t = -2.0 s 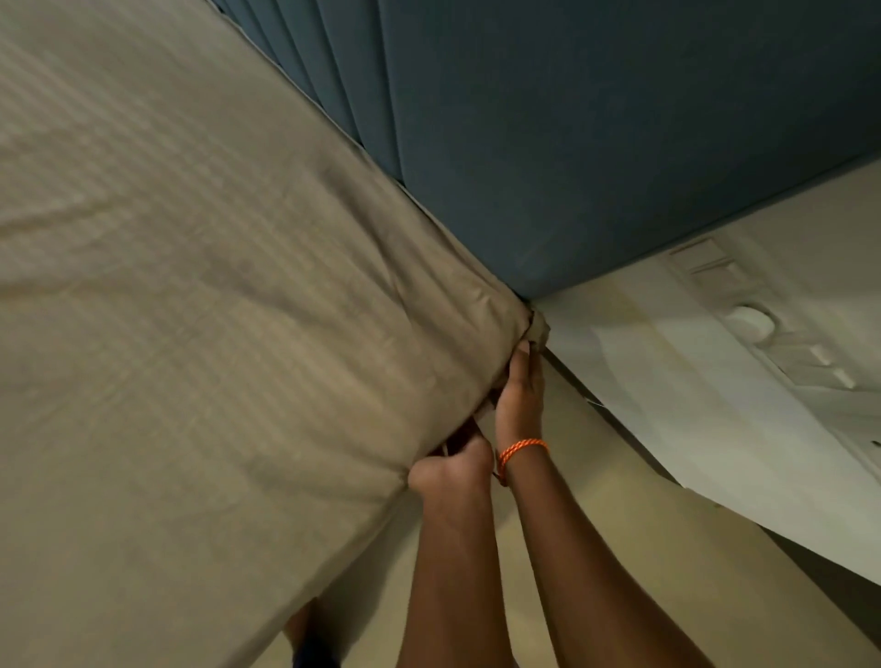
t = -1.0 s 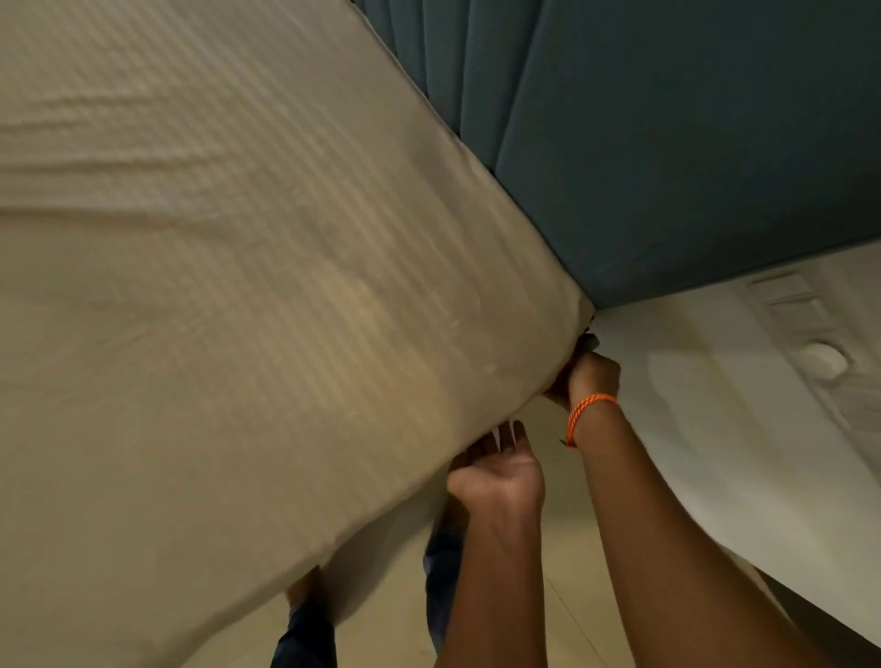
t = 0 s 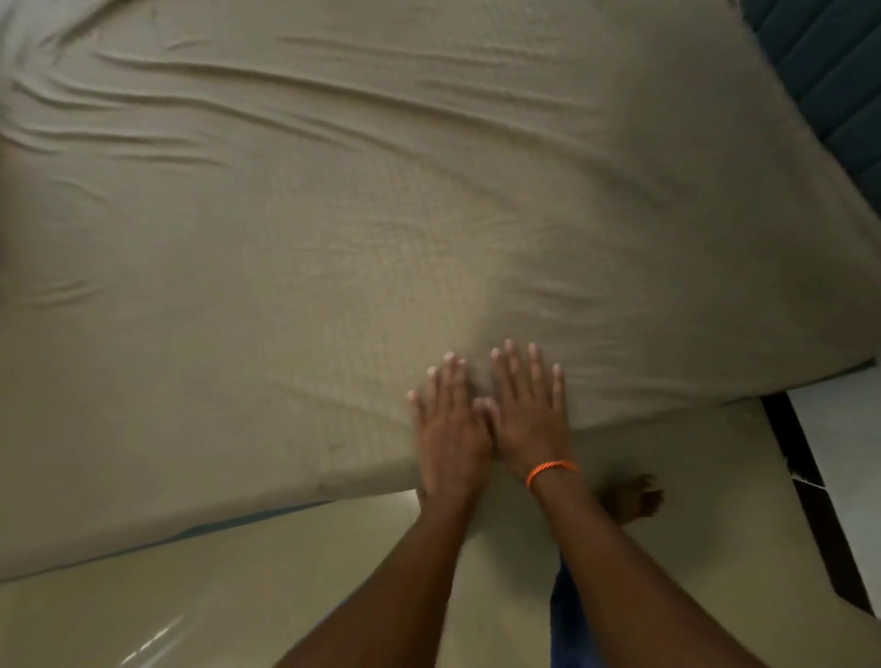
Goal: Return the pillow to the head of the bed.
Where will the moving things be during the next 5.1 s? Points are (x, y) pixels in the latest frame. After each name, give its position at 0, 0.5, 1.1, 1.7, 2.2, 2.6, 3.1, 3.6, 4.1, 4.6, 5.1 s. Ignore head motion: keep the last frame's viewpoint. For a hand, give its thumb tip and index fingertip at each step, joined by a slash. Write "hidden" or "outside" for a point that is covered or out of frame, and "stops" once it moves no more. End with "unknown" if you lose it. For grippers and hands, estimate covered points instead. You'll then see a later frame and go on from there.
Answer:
beige bed sheet: (372, 220) (264, 263) (293, 152) stops
left hand: (474, 399)/(459, 362) (337, 506)/(301, 461) outside outside outside outside outside outside outside outside outside
right hand: (491, 396)/(506, 349) (332, 502)/(321, 452) outside outside outside outside outside outside outside outside outside

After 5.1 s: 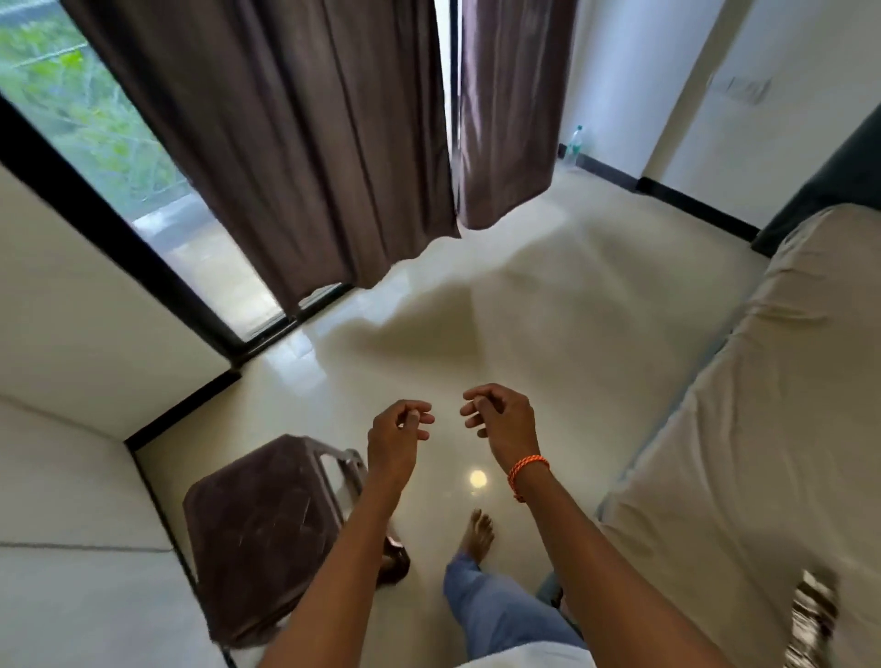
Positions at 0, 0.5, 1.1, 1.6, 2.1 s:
left hand: (412, 414)/(431, 410) (539, 217)/(553, 218) (714, 125)/(728, 127) (825, 94)/(839, 96) outside
right hand: (482, 402)/(464, 400) (594, 227)/(583, 223) (759, 140)/(752, 133) outside/(875, 103) outside/(876, 154)

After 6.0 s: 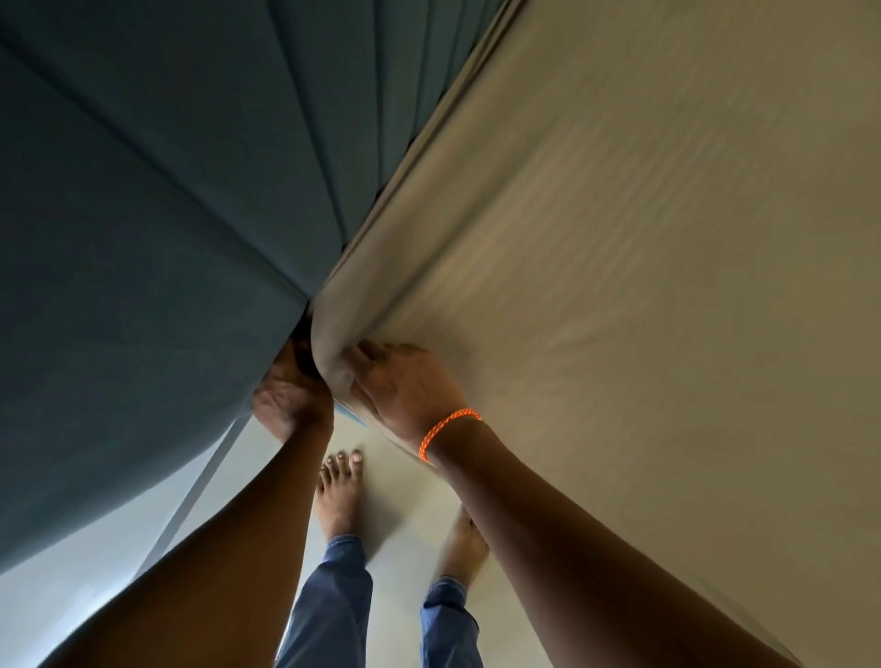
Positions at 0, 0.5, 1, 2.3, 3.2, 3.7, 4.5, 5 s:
beige bed sheet: (647, 289) (667, 306) (730, 330) outside outside outside outside outside
right hand: (357, 379)/(359, 364) (356, 367)/(353, 365) (354, 381)/(344, 381) outside outside outside outside outside

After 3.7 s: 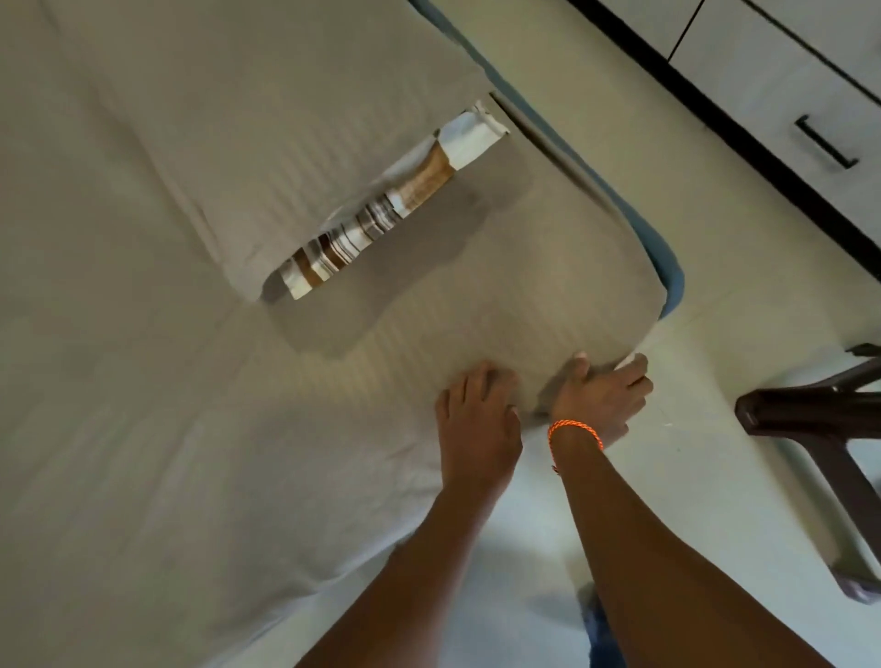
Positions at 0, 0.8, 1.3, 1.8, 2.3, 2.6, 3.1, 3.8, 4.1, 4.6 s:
beige bed sheet: (207, 372) (288, 329) outside outside outside (33, 550) outside (4, 556) (41, 489) (106, 476)
left hand: (506, 414)/(510, 380) (599, 375)/(608, 369) (523, 330)/(534, 307) (506, 358)/(524, 332) (305, 639)/(308, 628) outside outside outside (281, 611)/(308, 602) (354, 590)/(370, 579)
right hand: (585, 357)/(629, 365) (644, 353)/(636, 371) (573, 254)/(596, 289) (540, 310)/(555, 318) (343, 603)/(356, 615) outside outside outside (317, 569)/(316, 560) (401, 538)/(386, 541)

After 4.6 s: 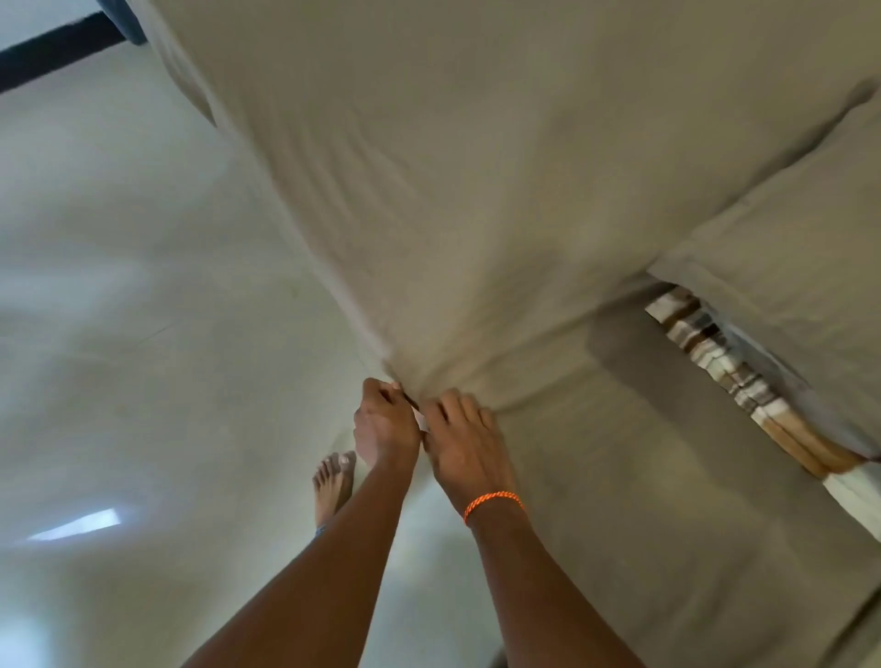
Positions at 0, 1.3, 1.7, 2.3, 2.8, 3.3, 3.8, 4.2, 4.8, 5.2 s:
beige bed sheet: (523, 193) (643, 428) (622, 444) (680, 475) (661, 450) (751, 484) (857, 595) (822, 566) (578, 64) (578, 64)
left hand: (384, 385)/(390, 397) outside/(636, 667) outside outside outside outside outside outside outside outside
right hand: (433, 431)/(429, 415) outside outside outside outside outside outside outside outside outside

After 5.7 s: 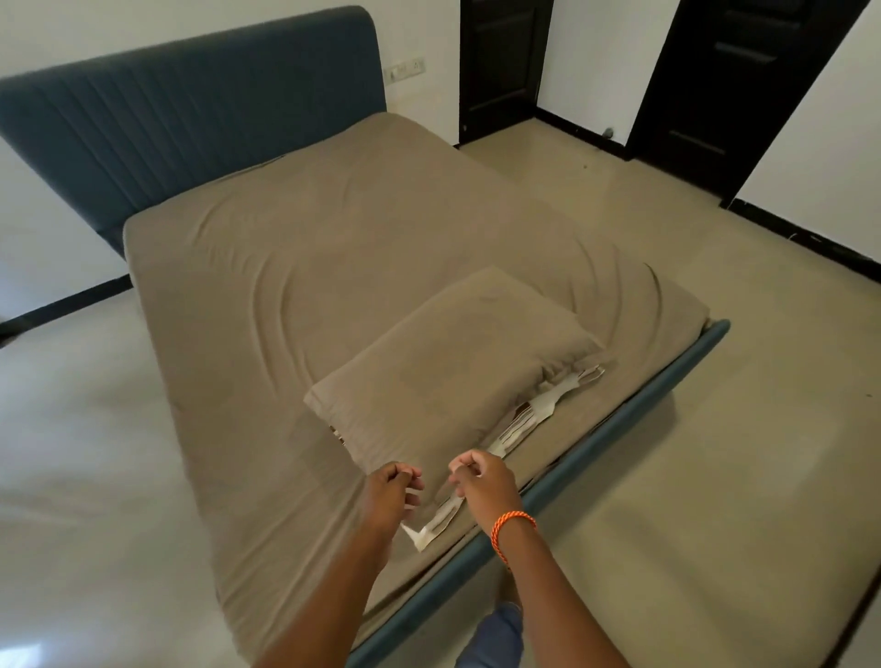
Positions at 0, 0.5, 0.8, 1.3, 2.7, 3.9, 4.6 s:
beige bed sheet: (385, 282) (385, 282) (385, 282) (385, 282) (553, 238) (560, 226) (552, 230)
left hand: (406, 479)/(422, 480) (546, 355)/(561, 354) (622, 317)/(635, 316) (682, 293)/(691, 290) (662, 299)/(653, 305) (689, 295)/(681, 303) (692, 297)/(679, 305)
right hand: (458, 468)/(451, 472) (614, 334)/(611, 336) (676, 306)/(676, 306) (721, 250)/(723, 255) (655, 295)/(648, 293) (687, 283)/(687, 287) (684, 292)/(683, 302)

